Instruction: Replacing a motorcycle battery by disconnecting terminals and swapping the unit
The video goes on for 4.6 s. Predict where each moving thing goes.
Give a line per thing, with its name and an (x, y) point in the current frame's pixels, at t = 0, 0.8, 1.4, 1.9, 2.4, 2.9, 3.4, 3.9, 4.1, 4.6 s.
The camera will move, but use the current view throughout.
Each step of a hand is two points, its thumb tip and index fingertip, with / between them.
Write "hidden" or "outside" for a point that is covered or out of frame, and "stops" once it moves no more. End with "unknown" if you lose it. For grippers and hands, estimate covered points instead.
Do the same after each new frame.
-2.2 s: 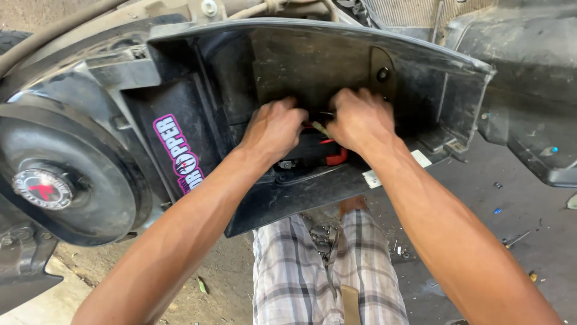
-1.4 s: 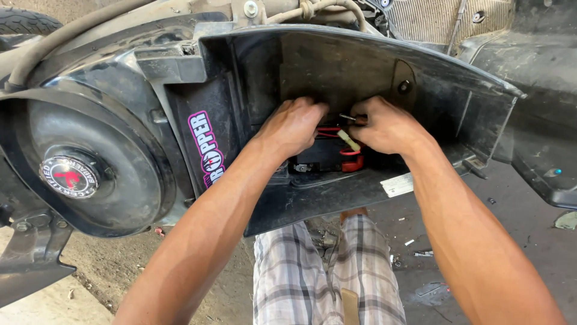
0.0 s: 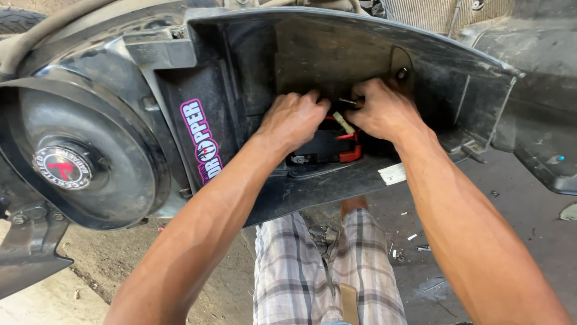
small screwdriver: (353, 103) (350, 105) (340, 110) (359, 108) (340, 108) (359, 115) (349, 112) (385, 87) (368, 112) (387, 87)
red battery cable with fuse holder: (340, 122) (340, 123) (337, 131) (341, 120) (339, 131) (340, 121) (342, 131) (354, 125) (355, 129) (360, 120)
left hand: (312, 116)/(321, 111) (312, 121)/(310, 122) (304, 138)/(307, 130) (306, 135)/(311, 124) (307, 118)/(310, 117) (315, 114)/(312, 108) (318, 122)/(316, 119) (324, 116)/(321, 116) (326, 112)/(322, 112) (335, 100)/(330, 97)
right hand: (343, 114)/(355, 113) (339, 115)/(346, 110) (341, 117)/(351, 103) (357, 115)/(369, 105) (325, 118)/(331, 105) (346, 124)/(349, 120) (348, 123)/(362, 108) (374, 92)/(388, 89) (362, 122)/(376, 104) (369, 100)/(384, 103)

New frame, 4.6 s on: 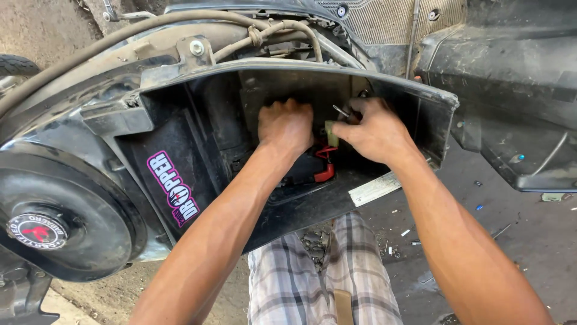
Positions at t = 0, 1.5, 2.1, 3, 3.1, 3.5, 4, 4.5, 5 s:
small screwdriver: (348, 115) hidden hidden hidden hidden (332, 131) stops
red battery cable with fuse holder: (328, 144) (321, 146) (322, 155) (323, 159) (327, 156) (329, 152) (328, 158) (327, 147) (323, 147)
left hand: (304, 126)/(299, 123) (322, 145)/(316, 129) (315, 156)/(314, 147) (321, 154)/(325, 148) (323, 159)/(327, 153) (329, 159)/(329, 150) (327, 157)/(322, 142) (325, 151)/(322, 146) (324, 147)/(317, 130)
right hand: (332, 129)/(348, 129) (336, 147)/(340, 136) (330, 149)/(344, 133) (334, 149)/(341, 131) (338, 144)/(346, 123) (333, 143)/(344, 132) (330, 142)/(340, 131) (336, 147)/(336, 140) (336, 146)/(337, 141)

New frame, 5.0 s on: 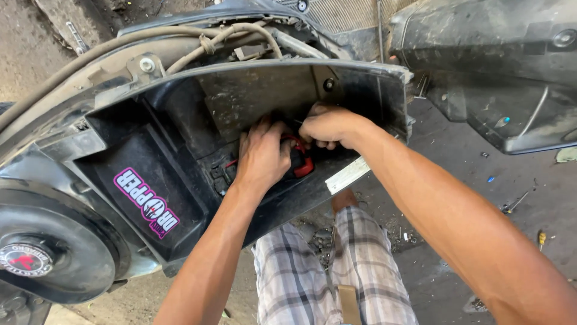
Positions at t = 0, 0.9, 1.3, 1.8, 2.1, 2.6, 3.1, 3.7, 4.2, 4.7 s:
small screwdriver: (300, 122) (311, 125) (306, 128) (313, 124) (312, 135) (307, 141) hidden hidden hidden hidden
red battery cable with fuse holder: (295, 142) (289, 147) (294, 142) (298, 146) (300, 147) (303, 152) hidden hidden hidden hidden
left hand: (292, 141)/(285, 126) (292, 149)/(293, 143) (285, 143)/(287, 134) (292, 148)/(291, 143) (285, 149)/(291, 141) (285, 142)/(287, 141) (289, 156)/(289, 141) (265, 149)/(265, 143) unknown
right hand: (307, 138)/(310, 133) (313, 133)/(321, 122) (310, 138)/(317, 127) (313, 136)/(323, 127) (312, 136)/(315, 127) (315, 151)/(318, 140) (309, 152)/(309, 157) (300, 152)/(298, 145) (339, 126)/(338, 127) (329, 101)/(332, 99)

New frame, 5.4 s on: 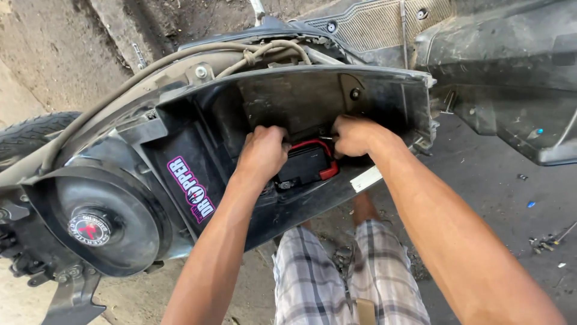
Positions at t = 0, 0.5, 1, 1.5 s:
small screwdriver: (331, 138) (326, 137) (321, 135) (317, 134)
left hand: (285, 145)/(286, 142) (276, 141)/(275, 136) (293, 148)/(286, 144) (302, 147)/(287, 140)
right hand: (336, 147)/(337, 140) (331, 147)/(338, 139) (308, 136)/(331, 127) (319, 143)/(328, 125)

